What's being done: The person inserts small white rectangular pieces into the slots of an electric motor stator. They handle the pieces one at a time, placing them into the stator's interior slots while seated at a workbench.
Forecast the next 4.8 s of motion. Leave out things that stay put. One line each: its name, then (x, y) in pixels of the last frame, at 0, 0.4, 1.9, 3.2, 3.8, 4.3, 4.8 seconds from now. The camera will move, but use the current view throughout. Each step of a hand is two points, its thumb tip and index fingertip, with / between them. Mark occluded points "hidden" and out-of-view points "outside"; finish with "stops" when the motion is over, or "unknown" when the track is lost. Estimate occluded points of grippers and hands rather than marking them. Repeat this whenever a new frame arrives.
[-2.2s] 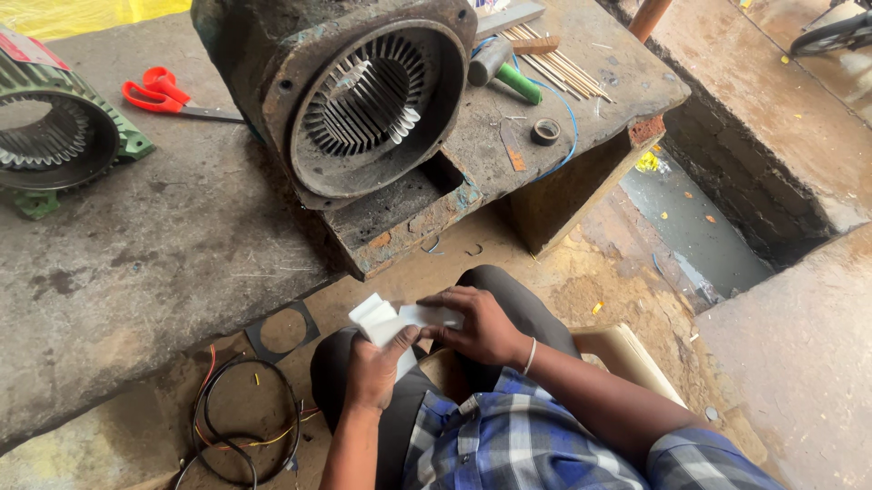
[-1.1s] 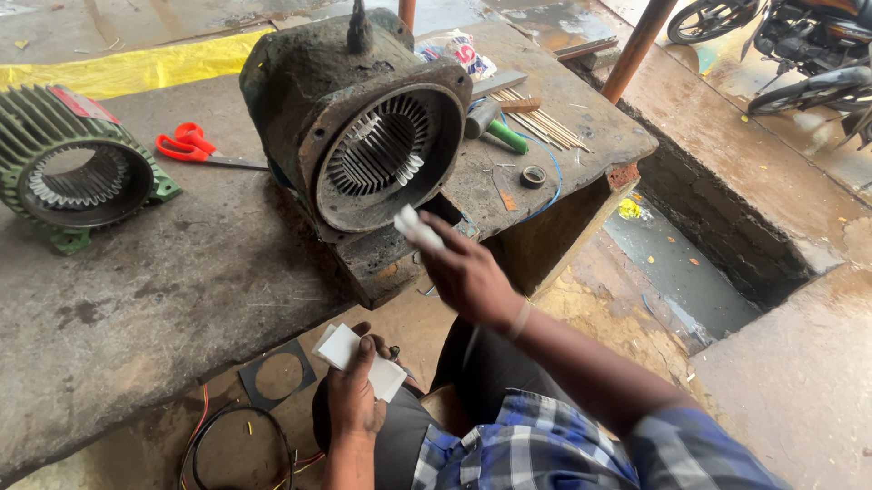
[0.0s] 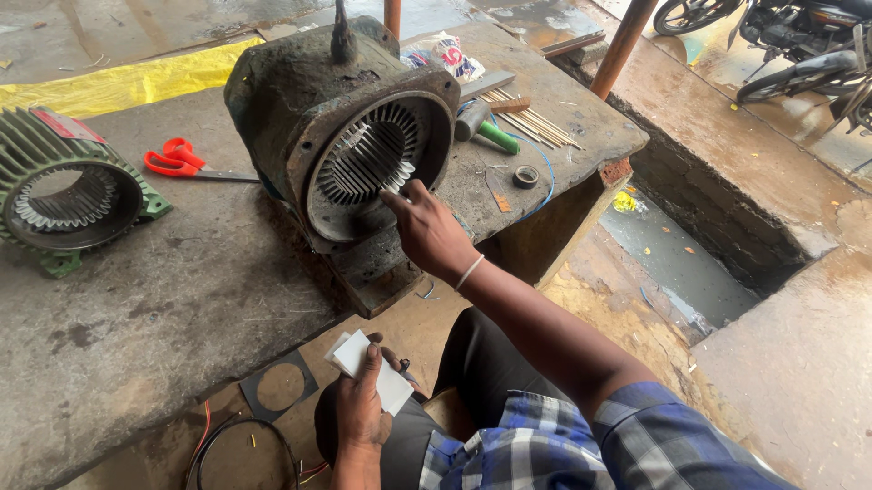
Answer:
stack of white insulation papers: (369, 372) (372, 372) (372, 374) (394, 376) (402, 378) (408, 380) (398, 368)
left hand: (372, 345)/(384, 335) (376, 346)/(387, 337) (376, 349)/(387, 345) (405, 362)/(406, 354) (416, 369)/(415, 361) (428, 368)/(424, 361) (427, 365)/(419, 365)
right hand: (404, 214)/(385, 191) (399, 218)/(413, 213) (397, 202)/(413, 173) (427, 280)/(438, 274) (420, 382)/(427, 356) (424, 353)/(429, 354) (435, 375)/(439, 364)

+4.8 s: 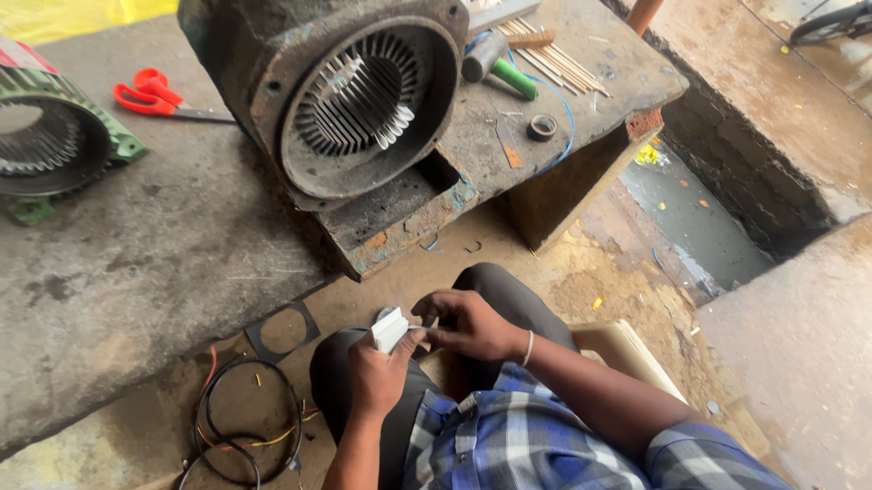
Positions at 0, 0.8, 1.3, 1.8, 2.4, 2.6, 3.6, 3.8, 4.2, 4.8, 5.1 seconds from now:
stack of white insulation papers: (390, 331) (360, 335) (351, 332) (359, 333) (366, 334) (368, 333) (373, 337) stops
white insulation paper piece: (421, 328) (400, 317) (378, 145) (377, 146) (379, 153) (383, 151) (378, 148) stops
left hand: (420, 329)/(413, 328) (379, 323)/(372, 299) (358, 307)/(367, 308) (367, 308)/(378, 310) (377, 310)/(379, 295) (381, 310)/(383, 297) (387, 314)/(398, 317) (387, 315)/(398, 317) (385, 323)/(393, 320) (386, 330)/(387, 308) (385, 327)/(386, 304)
right hand: (428, 339)/(433, 328) (424, 355)/(392, 332) (389, 187)/(378, 150) (389, 186)/(379, 151) (381, 166)/(390, 142) (388, 174)/(404, 173) (385, 164)/(405, 129) (382, 160)/(404, 123) (380, 157)/(403, 121) (383, 154)/(401, 130) (356, 113)/(337, 95)

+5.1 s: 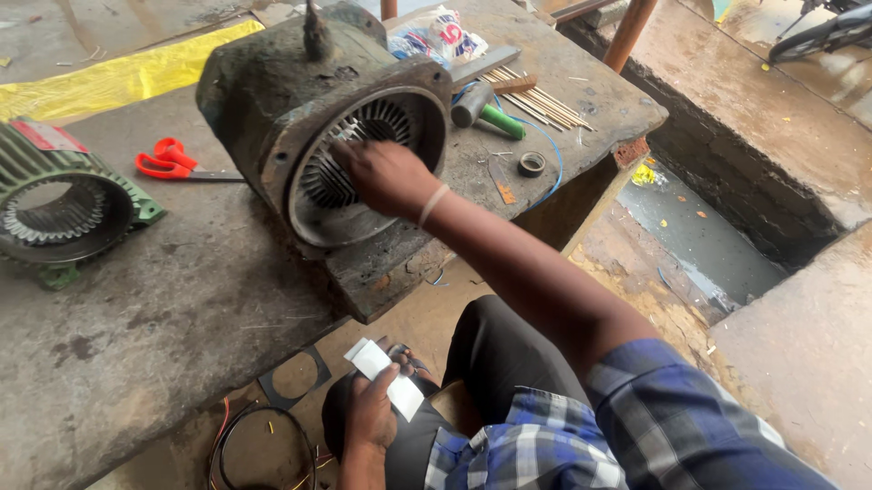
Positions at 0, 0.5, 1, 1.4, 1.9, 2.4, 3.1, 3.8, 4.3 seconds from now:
stack of white insulation papers: (384, 377) (386, 376) (390, 371) (388, 365) (379, 376) (389, 377) (374, 374) (361, 374) (370, 374)
white insulation paper piece: hidden hidden hidden (416, 386) (432, 358) (423, 365) (409, 357) (374, 192) (371, 196)
left hand: (394, 367)/(394, 344) (395, 365)/(392, 340) (397, 362)/(394, 341) (410, 359)/(410, 354) (400, 362)/(401, 354) (413, 366)/(416, 360) (391, 361)/(392, 347) (357, 346)/(370, 329) (368, 346)/(380, 335)
right hand: (355, 166)/(338, 151) (355, 160)/(355, 165) (340, 162)/(334, 156) (424, 381)/(420, 349) (445, 357)/(431, 345) (430, 387)/(414, 347) (431, 390)/(397, 373) (391, 229)/(375, 198) (389, 229)/(373, 201)

